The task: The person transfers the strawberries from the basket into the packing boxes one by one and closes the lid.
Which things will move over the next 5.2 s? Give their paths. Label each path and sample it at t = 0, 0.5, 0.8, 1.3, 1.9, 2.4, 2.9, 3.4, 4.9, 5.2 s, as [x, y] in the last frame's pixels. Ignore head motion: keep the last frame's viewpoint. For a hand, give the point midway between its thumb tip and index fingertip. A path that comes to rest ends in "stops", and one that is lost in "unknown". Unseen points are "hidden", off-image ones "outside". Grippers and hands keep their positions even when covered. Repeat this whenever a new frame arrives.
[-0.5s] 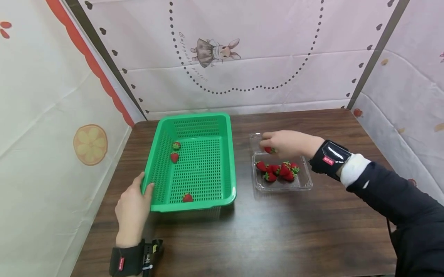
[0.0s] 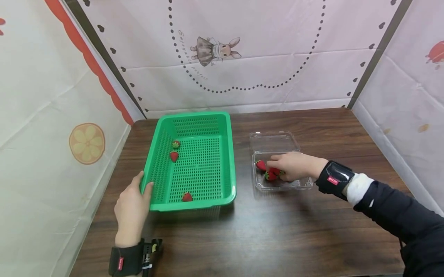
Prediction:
red strawberry: [187, 197] [187, 197] [187, 197] [187, 197] [187, 197] [187, 197] [187, 197] [187, 197] [182, 187] [193, 162]
right hand: [265, 172] [268, 178] [268, 178] [263, 172] [238, 156] [201, 178] [183, 188] [173, 194] [180, 184] [188, 166]

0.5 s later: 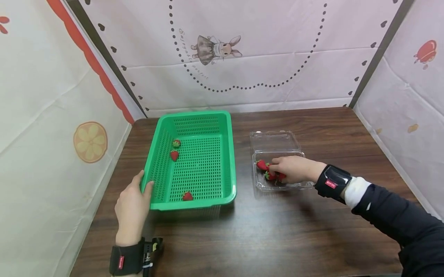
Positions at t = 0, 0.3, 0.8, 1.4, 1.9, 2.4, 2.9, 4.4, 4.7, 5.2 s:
red strawberry: [188, 196] [188, 196] [188, 196] [188, 196] [188, 196] [188, 196] [188, 196] [183, 186] [193, 161] [243, 137]
right hand: [268, 177] [268, 178] [264, 172] [238, 156] [201, 177] [183, 187] [173, 193] [180, 183] [189, 165] [233, 144]

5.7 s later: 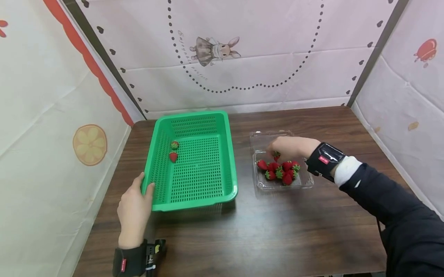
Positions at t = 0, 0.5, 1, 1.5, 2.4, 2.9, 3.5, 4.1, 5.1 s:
red strawberry: [276, 155] [282, 164] [285, 164] [285, 168] stops
right hand: [266, 161] [273, 169] [272, 168] [271, 146] [196, 127] [171, 133] [161, 146] [164, 151] [167, 155]

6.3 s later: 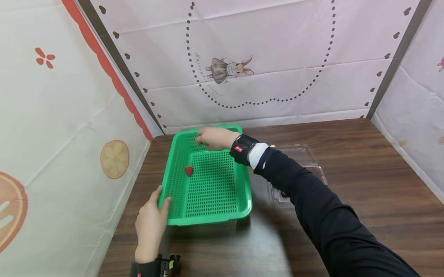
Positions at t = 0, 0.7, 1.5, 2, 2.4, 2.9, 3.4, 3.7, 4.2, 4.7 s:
right hand: [194, 147] [237, 149] [270, 186] [269, 189] [269, 188] [269, 187] [261, 169] [234, 150] [186, 146] [176, 159]

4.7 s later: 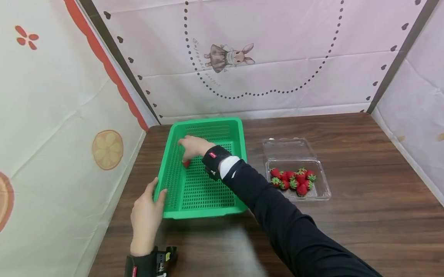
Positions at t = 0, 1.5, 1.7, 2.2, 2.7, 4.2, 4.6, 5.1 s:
red strawberry: [186, 163] hidden hidden [202, 137] [248, 141] [289, 191] stops
left hand: [154, 183] [153, 183] [153, 183] [154, 182] [155, 182] [156, 180] [152, 175] [202, 137]
right hand: [172, 152] [181, 159] [182, 151] [192, 140] [235, 145] [284, 187] [292, 184] [301, 162]

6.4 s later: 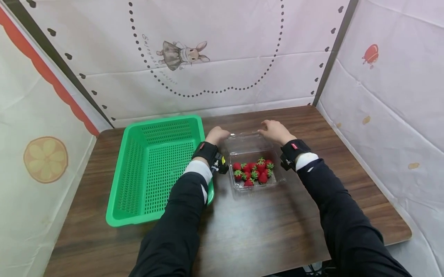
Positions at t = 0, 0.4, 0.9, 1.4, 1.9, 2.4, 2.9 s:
clear plastic clamshell box: [253, 158] [252, 158] [253, 155] [255, 151] [256, 156] [261, 167] [257, 168]
left hand: [218, 135] [221, 135] [219, 128] [219, 118] [226, 127] [238, 148] [239, 168]
right hand: [251, 127] [249, 128] [251, 125] [262, 115] [271, 126] [273, 150] [271, 165]

